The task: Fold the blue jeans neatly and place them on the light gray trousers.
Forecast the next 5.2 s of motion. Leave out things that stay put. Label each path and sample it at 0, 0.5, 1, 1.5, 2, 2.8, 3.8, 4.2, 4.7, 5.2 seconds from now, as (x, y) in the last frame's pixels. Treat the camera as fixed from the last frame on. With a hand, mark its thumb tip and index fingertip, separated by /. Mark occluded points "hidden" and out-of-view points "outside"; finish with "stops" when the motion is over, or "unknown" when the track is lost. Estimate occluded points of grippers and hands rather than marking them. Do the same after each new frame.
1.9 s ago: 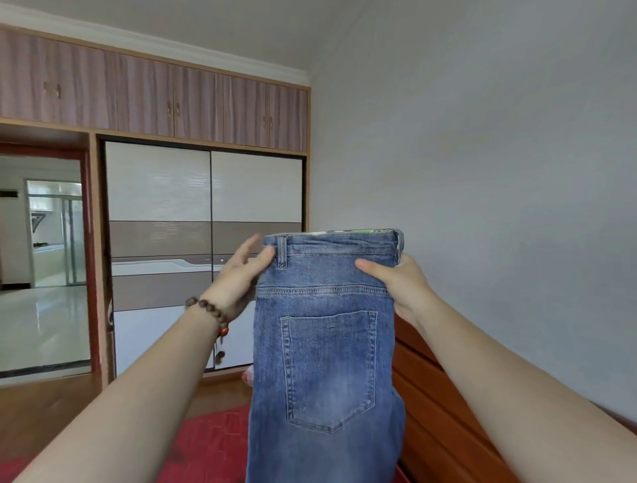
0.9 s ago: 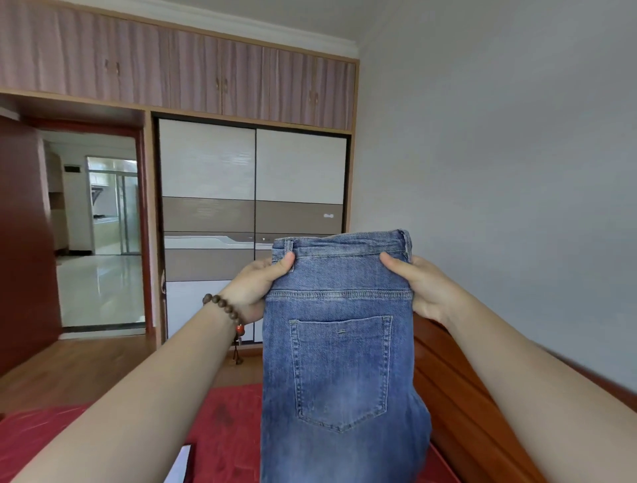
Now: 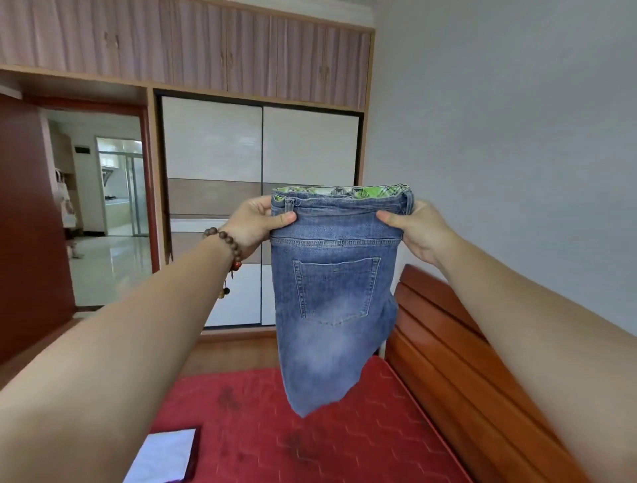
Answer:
blue jeans: (333, 294) outside hidden hidden outside outside outside outside stops
left hand: (293, 221)/(298, 208) outside unknown
right hand: (375, 218)/(375, 206) outside outside outside outside outside outside outside outside outside

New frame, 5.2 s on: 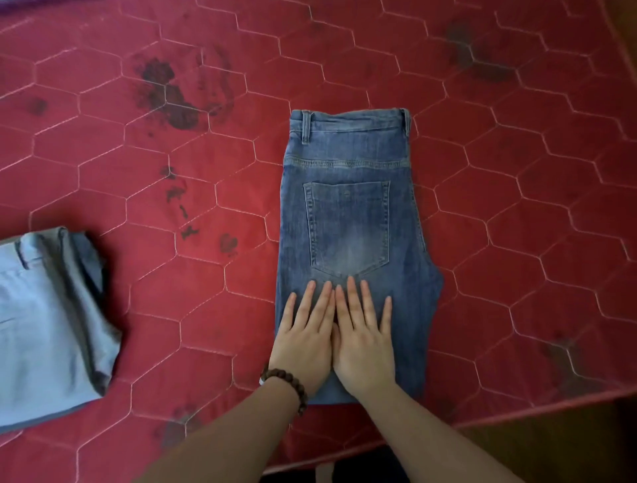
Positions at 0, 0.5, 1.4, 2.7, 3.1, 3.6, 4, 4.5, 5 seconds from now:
blue jeans: (350, 257) (350, 257) (350, 257) (491, 427) hidden hidden hidden (367, 302) (340, 176)
left hand: (331, 330)/(328, 294) (326, 380)/(321, 337) (356, 371)/(337, 326) unknown
right hand: (334, 323)/(341, 289) (365, 357)/(374, 320) (378, 305)/(397, 270) outside unknown

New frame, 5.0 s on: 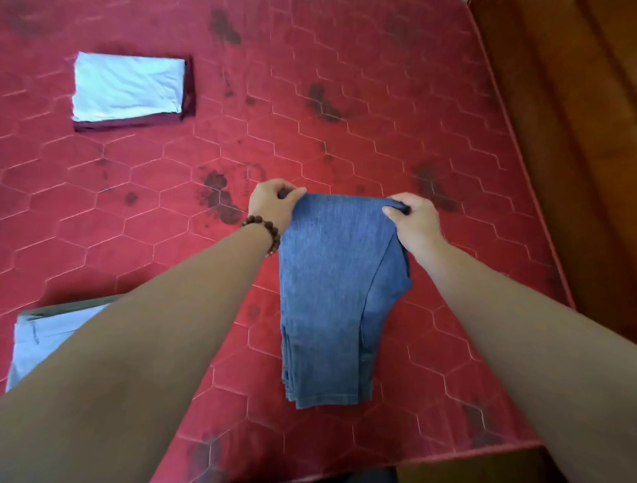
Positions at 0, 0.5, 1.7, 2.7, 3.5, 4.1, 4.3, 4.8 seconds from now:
left hand: (300, 187)/(299, 193) (315, 245)/(315, 229) (324, 279)/(320, 256) (301, 316)/(288, 295) (289, 287)/(288, 292) (296, 320)/(285, 328) (292, 329)/(288, 334) (319, 365)/(314, 335)
right hand: (386, 208)/(380, 204) (335, 253)/(336, 234) (329, 283)/(333, 264) (344, 315)/(356, 294) (352, 289)/(358, 288) (342, 325)/(349, 330) (345, 335)/(350, 340) (337, 363)/(342, 338)

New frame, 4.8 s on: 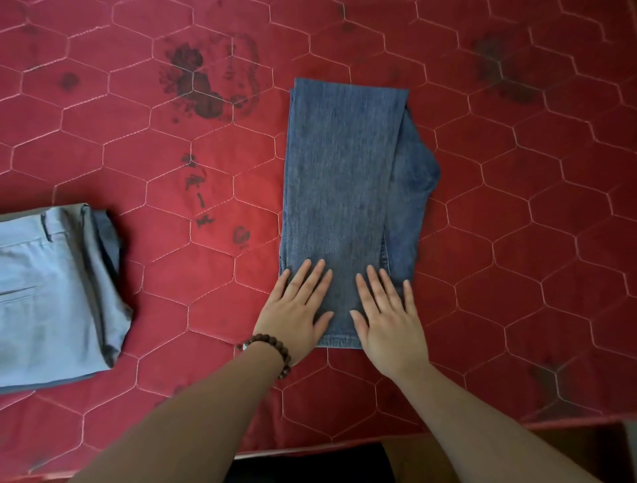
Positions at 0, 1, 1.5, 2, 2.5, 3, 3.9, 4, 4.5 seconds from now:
blue jeans: (350, 214) (350, 214) (350, 214) (350, 214) (350, 214) (350, 214) (351, 183) (350, 183) (348, 175)
left hand: (330, 310)/(324, 272) (347, 191)/(347, 155) (349, 132)/(348, 100) (341, 132)/(340, 102) (328, 254)/(343, 225) (269, 259)/(317, 244) (307, 182)/(302, 190) (304, 183)/(305, 188) (295, 161)/(296, 175)
right hand: (355, 309)/(364, 276) (356, 186)/(362, 159) (356, 122)/(371, 95) (354, 123)/(367, 95) (369, 252)/(361, 224) (417, 273)/(386, 248) (394, 201)/(396, 212) (396, 201)/(394, 206) (402, 182)/(400, 193)

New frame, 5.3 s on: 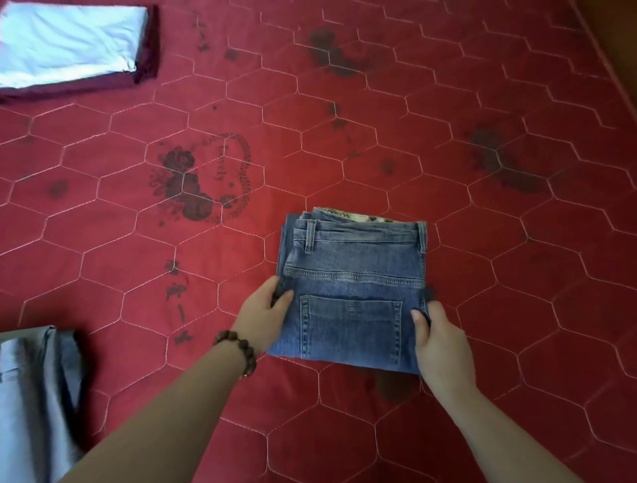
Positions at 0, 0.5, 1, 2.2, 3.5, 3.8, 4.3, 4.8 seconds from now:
blue jeans: (351, 294) (357, 290) (357, 290) (289, 439) outside outside outside outside
folded light gray trousers: (29, 374) (29, 374) (29, 374) (29, 374) (29, 374) (29, 374) (74, 321) (48, 351)
left hand: (292, 287)/(297, 291) (353, 280)/(352, 246) (353, 281)/(354, 241) (223, 416)/(208, 368) outside outside outside outside
right hand: (415, 308)/(420, 318) (364, 286)/(367, 252) (364, 284)/(378, 245) (313, 421)/(317, 366) outside/(10, 389) outside outside outside

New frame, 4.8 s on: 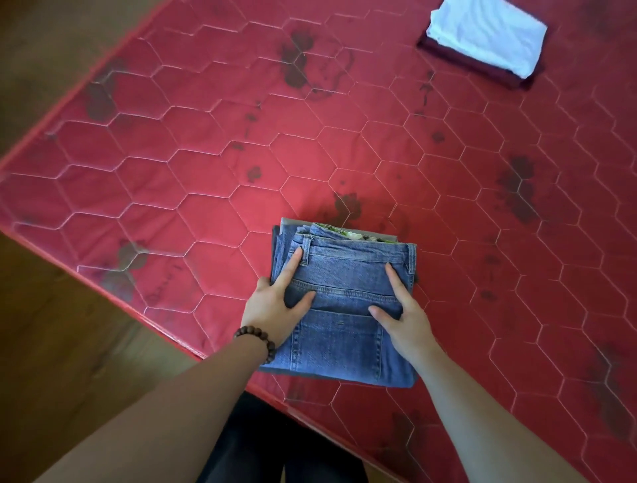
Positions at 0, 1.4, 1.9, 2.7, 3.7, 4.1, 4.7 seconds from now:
blue jeans: (343, 307) outside outside outside outside outside outside
folded light gray trousers: (343, 232) outside outside outside outside outside outside
right hand: (369, 305)/(386, 260) outside outside outside outside outside outside

